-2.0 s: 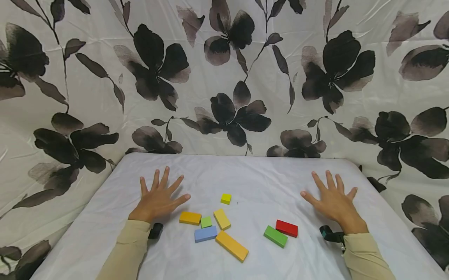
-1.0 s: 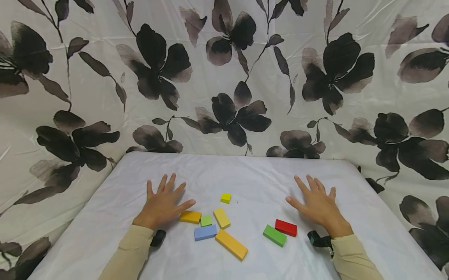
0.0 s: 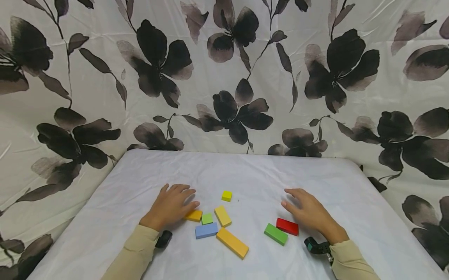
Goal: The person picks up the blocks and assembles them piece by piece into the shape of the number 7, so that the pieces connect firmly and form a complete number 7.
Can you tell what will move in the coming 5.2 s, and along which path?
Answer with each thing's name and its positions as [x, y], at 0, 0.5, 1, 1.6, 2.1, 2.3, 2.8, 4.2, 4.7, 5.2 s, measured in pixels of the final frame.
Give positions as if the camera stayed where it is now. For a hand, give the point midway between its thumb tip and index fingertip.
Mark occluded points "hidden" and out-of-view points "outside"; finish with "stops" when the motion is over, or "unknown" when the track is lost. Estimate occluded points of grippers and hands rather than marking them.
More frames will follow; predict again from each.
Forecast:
long yellow block: [233, 243] [233, 243] [233, 243] [233, 243] [233, 243] [233, 243] [233, 243] [236, 243] [237, 237] [237, 232]
left hand: [191, 196] [196, 198] [205, 203] [214, 207] [224, 217] [228, 222] [229, 233] [231, 242] [232, 235] [232, 230]
right hand: [276, 196] [274, 203] [276, 206] [274, 213] [276, 217] stops

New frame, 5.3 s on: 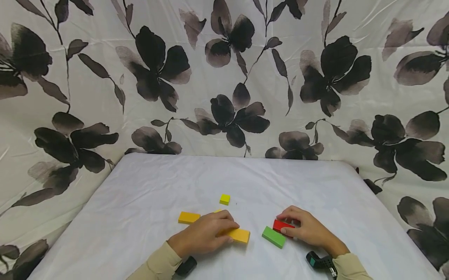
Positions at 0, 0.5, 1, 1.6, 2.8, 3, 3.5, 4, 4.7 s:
long yellow block: [234, 234] [233, 232] [235, 231] [234, 233] [239, 242] [239, 243] [240, 246] [241, 249] [240, 251]
left hand: [230, 233] [229, 232] [232, 229] [235, 227] [239, 232] [240, 234] [240, 234] stops

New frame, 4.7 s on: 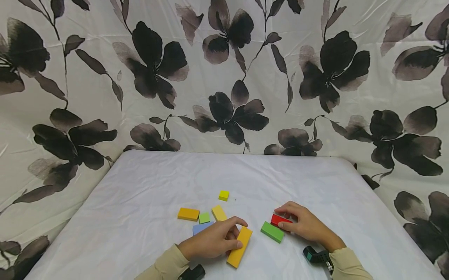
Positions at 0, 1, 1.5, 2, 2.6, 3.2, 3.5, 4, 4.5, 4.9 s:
left hand: [239, 233] [238, 237] [237, 236] [236, 235] [235, 234] [235, 235] [235, 235] [231, 224] [207, 205] [195, 200]

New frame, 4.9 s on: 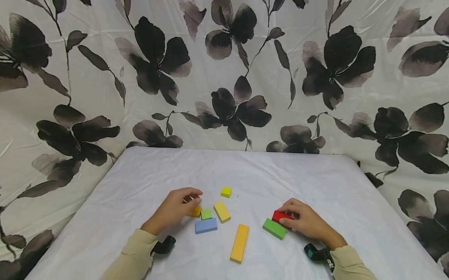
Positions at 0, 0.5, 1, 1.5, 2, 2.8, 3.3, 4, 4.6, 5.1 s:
red block: [283, 218] [283, 218] [282, 216] [282, 215] [281, 214] [281, 213] [282, 212] [282, 209] [274, 200] [268, 199]
left hand: [197, 197] [189, 195] [189, 201] [187, 204] stops
right hand: [271, 215] [270, 214] [270, 213] [270, 213] [269, 212] [269, 209] [270, 207] [270, 201] [263, 193] [258, 192]

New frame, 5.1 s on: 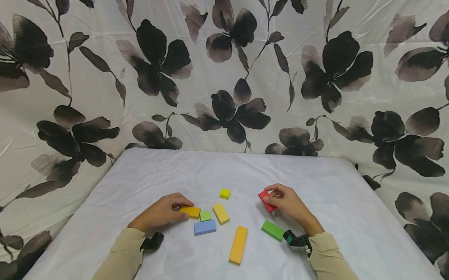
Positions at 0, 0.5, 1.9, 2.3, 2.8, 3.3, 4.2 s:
red block: [267, 201] [262, 201] [253, 205] [250, 207] [248, 209] stops
right hand: [257, 193] [252, 193] [245, 197] [242, 198] [240, 201] stops

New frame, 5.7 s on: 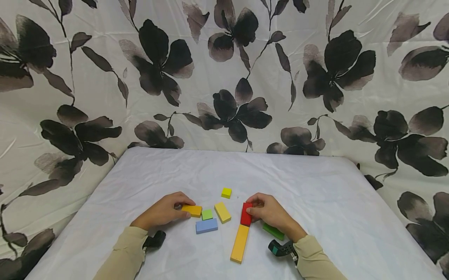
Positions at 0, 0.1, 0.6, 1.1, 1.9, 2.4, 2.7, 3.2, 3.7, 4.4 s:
right hand: [239, 205] [239, 206] [239, 208] [240, 209] [239, 208] [239, 208] [239, 209] [242, 207] [251, 206] [260, 211]

